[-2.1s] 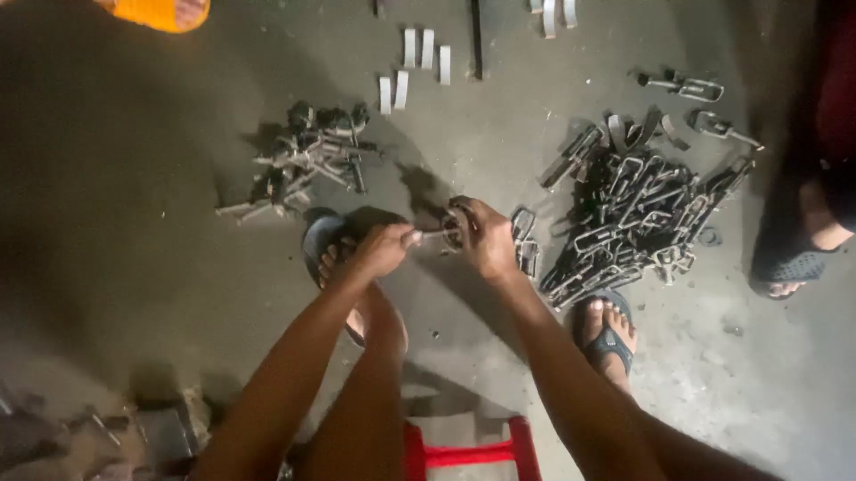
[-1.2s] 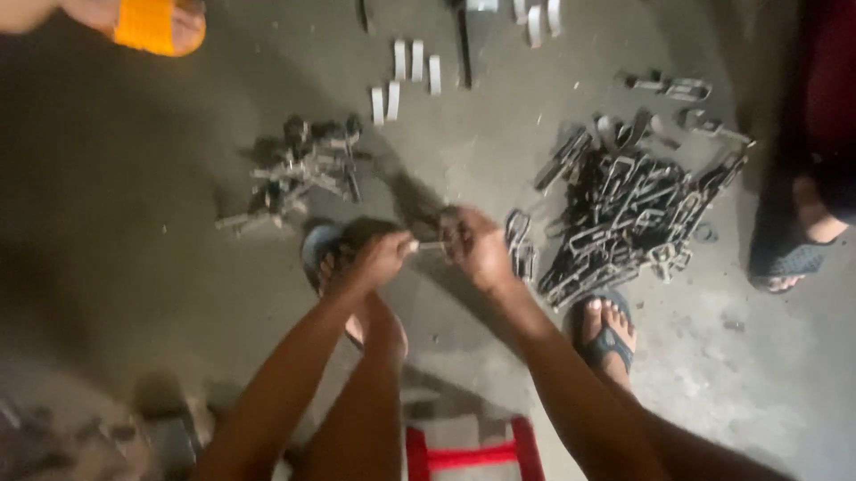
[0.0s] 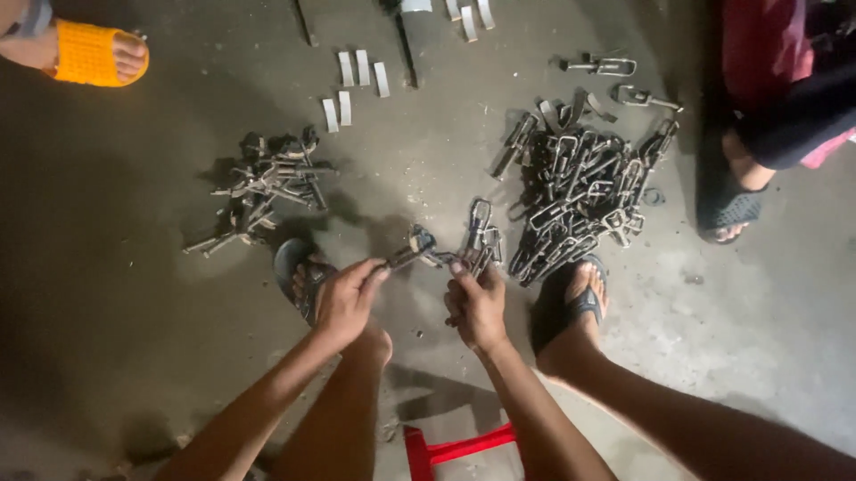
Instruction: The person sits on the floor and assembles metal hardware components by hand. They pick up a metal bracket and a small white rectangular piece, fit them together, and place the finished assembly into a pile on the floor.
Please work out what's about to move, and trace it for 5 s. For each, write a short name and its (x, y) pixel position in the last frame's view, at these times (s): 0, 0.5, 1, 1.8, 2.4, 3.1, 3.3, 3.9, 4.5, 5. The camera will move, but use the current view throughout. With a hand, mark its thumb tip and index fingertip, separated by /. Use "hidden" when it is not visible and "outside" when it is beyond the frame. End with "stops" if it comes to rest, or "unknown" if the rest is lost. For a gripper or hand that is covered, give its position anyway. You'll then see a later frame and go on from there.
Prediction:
metal screw clamp with curved pads: (412, 249) (419, 251) (411, 260) (394, 265) (397, 253) (391, 258) (390, 258) (373, 265) (384, 262) (383, 259)
metal loop bracket with bolt: (456, 265) (465, 261) (447, 278) (463, 278) (468, 280) (462, 283) (460, 285) (434, 279) (444, 271) (454, 272)
left hand: (385, 273)/(385, 264) (387, 280)/(390, 271) (384, 300)/(389, 297) (400, 288)/(370, 218) (399, 275)/(368, 213) (395, 277)/(372, 229) (395, 278)/(377, 244) (391, 287)/(369, 260) (401, 283)/(371, 246) (395, 271)/(372, 242)
right hand: (454, 263)/(464, 268) (459, 272)/(461, 268) (461, 263)/(461, 279) (493, 262)/(463, 278) (486, 257)/(476, 275) (473, 264)/(470, 282) (473, 269)/(462, 282) (411, 292)/(432, 268) (421, 262)/(437, 266) (453, 249)/(446, 270)

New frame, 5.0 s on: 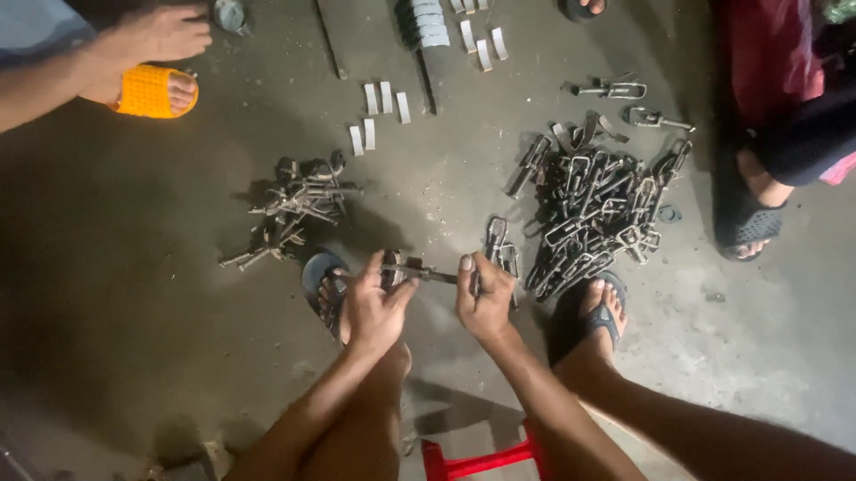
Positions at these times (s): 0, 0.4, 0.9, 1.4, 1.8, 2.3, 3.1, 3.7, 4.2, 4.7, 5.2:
metal screw clamp with curved pads: (407, 270) (408, 275) (405, 271) (413, 264) (409, 261) (381, 265) (312, 227) hidden hidden hidden hidden
metal loop bracket with bolt: (472, 282) (476, 285) (470, 279) (478, 287) (472, 292) (426, 308) (435, 308) stops
metal loop bracket with bolt: (530, 166) (530, 166) (530, 166) (530, 166) (530, 166) (530, 166) (530, 166) (530, 166) (447, 234) (380, 236) (369, 248)
left hand: (417, 282)/(396, 255) (413, 286)/(388, 258) (411, 284)/(386, 254) (405, 283)/(385, 200) (404, 286)/(381, 190) (372, 286)/(334, 221) (363, 295)/(352, 274) (364, 278)/(362, 266) (437, 253)/(448, 189) (392, 238)/(392, 237) (377, 255)/(374, 241)
right hand: (471, 260)/(465, 281) (473, 263)/(457, 290) (468, 258)/(451, 286) (472, 275)/(466, 286) (464, 276)/(460, 290) (412, 293)/(406, 307) (309, 229)/(324, 251) (512, 223)/(520, 206) (436, 247)/(444, 238) (412, 85)/(413, 71) (409, 83)/(410, 66)

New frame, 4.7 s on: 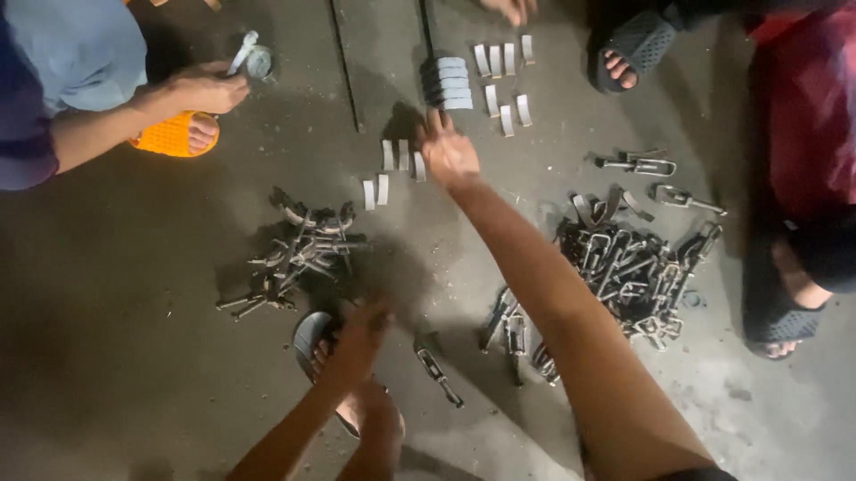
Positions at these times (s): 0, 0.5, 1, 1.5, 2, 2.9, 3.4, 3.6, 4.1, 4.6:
metal loop bracket with bolt: (380, 313) (370, 318) (393, 281) (404, 280) (407, 279) (461, 280) (431, 281) (422, 284) (418, 287) (414, 284)
small white curved rectangular piece: (457, 103) (458, 103) (441, 279) (437, 291) (435, 293) (468, 302) (446, 296) (438, 296) (424, 296) (429, 300)
left hand: (393, 313)/(394, 307) (377, 322)/(376, 306) (386, 277)/(388, 288) (402, 279)/(403, 281) (394, 279)/(391, 282) (474, 268)/(469, 267) (443, 268)/(442, 269) (425, 273)/(424, 274) (421, 286)/(419, 278) (419, 285)/(405, 286)
right hand: (431, 149)/(434, 134) (429, 145)/(431, 126) (474, 262)/(470, 272) (452, 288)/(453, 298) (448, 291)/(446, 296) (479, 309)/(484, 315) (459, 309)/(466, 308) (446, 326)/(452, 306) (442, 342)/(447, 312) (438, 321)/(447, 318)

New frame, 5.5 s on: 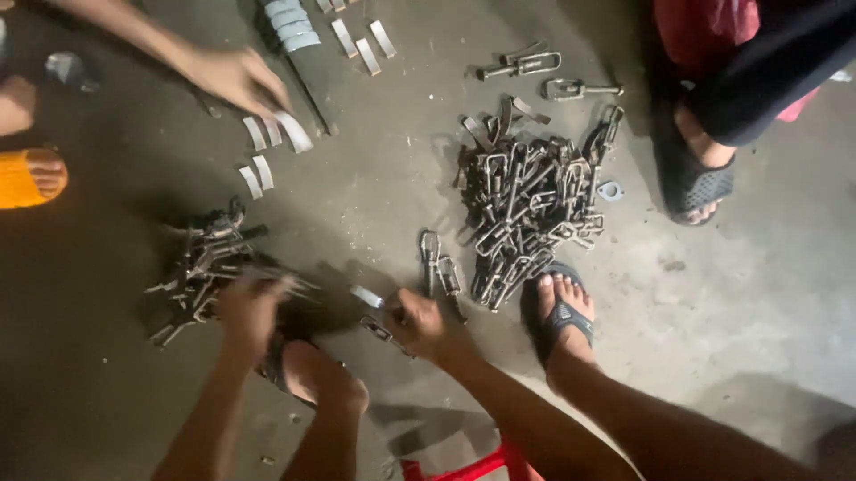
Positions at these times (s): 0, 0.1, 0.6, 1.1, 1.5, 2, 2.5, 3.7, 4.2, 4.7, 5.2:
metal loop bracket with bolt: (284, 279) (320, 289) (360, 239) (457, 208) (450, 204) stops
metal loop bracket with bolt: hidden hidden hidden hidden (473, 236) (317, 256) (293, 271) (296, 269) (301, 263) stops
small white curved rectangular piece: (366, 297) (367, 315) (401, 289) (395, 279) (390, 270) (383, 259) (335, 275) (326, 271) (327, 268) (323, 271) hidden
small white curved rectangular piece: hidden (324, 153) (324, 153) (324, 153) (324, 153) (324, 153) (324, 153) (324, 153) (324, 153) (323, 212) (333, 280)
left hand: (296, 277)/(268, 274) (326, 283)/(313, 278) (374, 233)/(358, 236) (491, 254)/(477, 226) (483, 208)/(473, 239) (321, 257)/(312, 250) (291, 268)/(288, 269) (297, 273)/(286, 275) stops
right hand: (384, 329)/(385, 322) (375, 329)/(384, 322) (406, 309)/(413, 309) (389, 314)/(395, 321) (394, 309)/(398, 310) (396, 279)/(401, 273) (355, 282)/(357, 278) (351, 285)/(355, 258) (328, 183)/(344, 156) (328, 228)/(339, 222) (337, 277)/(336, 279)

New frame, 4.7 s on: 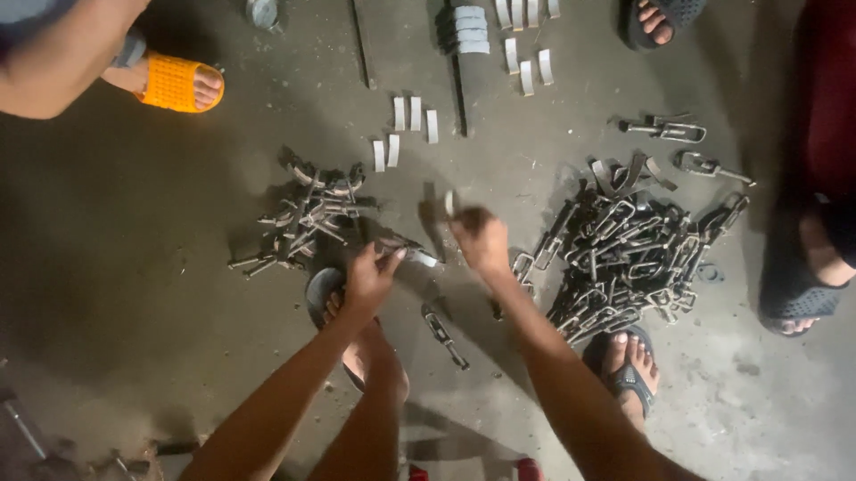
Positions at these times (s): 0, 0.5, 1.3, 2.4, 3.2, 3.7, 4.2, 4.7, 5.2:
small white curved rectangular piece: (449, 203) (434, 269) (424, 259) (429, 263) (429, 261) (426, 260) hidden hidden hidden
curved dark metal strip: hidden hidden hidden hidden hidden (488, 249) (435, 255) (434, 250) hidden
left hand: (403, 254)/(386, 252) (398, 251)/(386, 249) (397, 251)/(387, 246) (403, 255)/(389, 252) (405, 249)/(377, 245) (399, 248)/(388, 241) (401, 244)/(394, 243) (402, 245)/(397, 242) (419, 241)/(410, 234)
right hand: (449, 220)/(455, 217) (437, 267)/(433, 269) (433, 246)/(435, 262) (568, 216)/(567, 210) (665, 171)/(680, 179) (482, 246)/(482, 253) (444, 285)/(445, 275) (432, 277)/(434, 263) (415, 259)/(417, 245)

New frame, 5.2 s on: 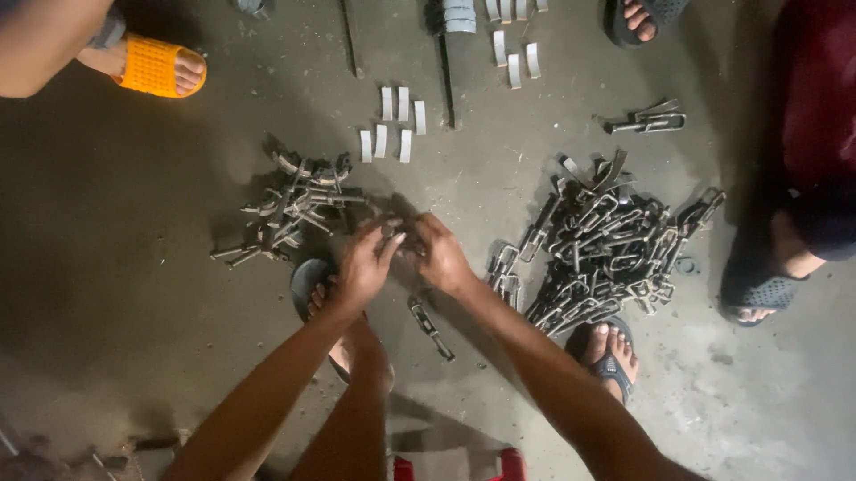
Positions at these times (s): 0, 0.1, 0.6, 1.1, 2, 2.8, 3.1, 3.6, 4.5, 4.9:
metal loop bracket with bolt: (401, 235) (404, 234) (413, 247) (438, 262) (447, 346) (449, 343) (451, 343) (448, 342) (446, 338) (431, 318)
left hand: (407, 230)/(398, 223) (401, 235)/(400, 209) (419, 248)/(395, 225) (437, 272)/(427, 236) (438, 358)/(457, 312) (443, 359)/(459, 307) (434, 347)/(460, 311) (435, 348)/(457, 312) (437, 354)/(446, 304) (418, 326)/(433, 281)
right hand: (402, 248)/(404, 234) (401, 244)/(400, 230) (419, 249)/(419, 242) (463, 280)/(466, 276) (452, 348)/(454, 342) (459, 343)/(457, 339) (460, 344)/(459, 340) (457, 342)/(456, 339) (451, 351)/(462, 333) (460, 358)/(461, 345)

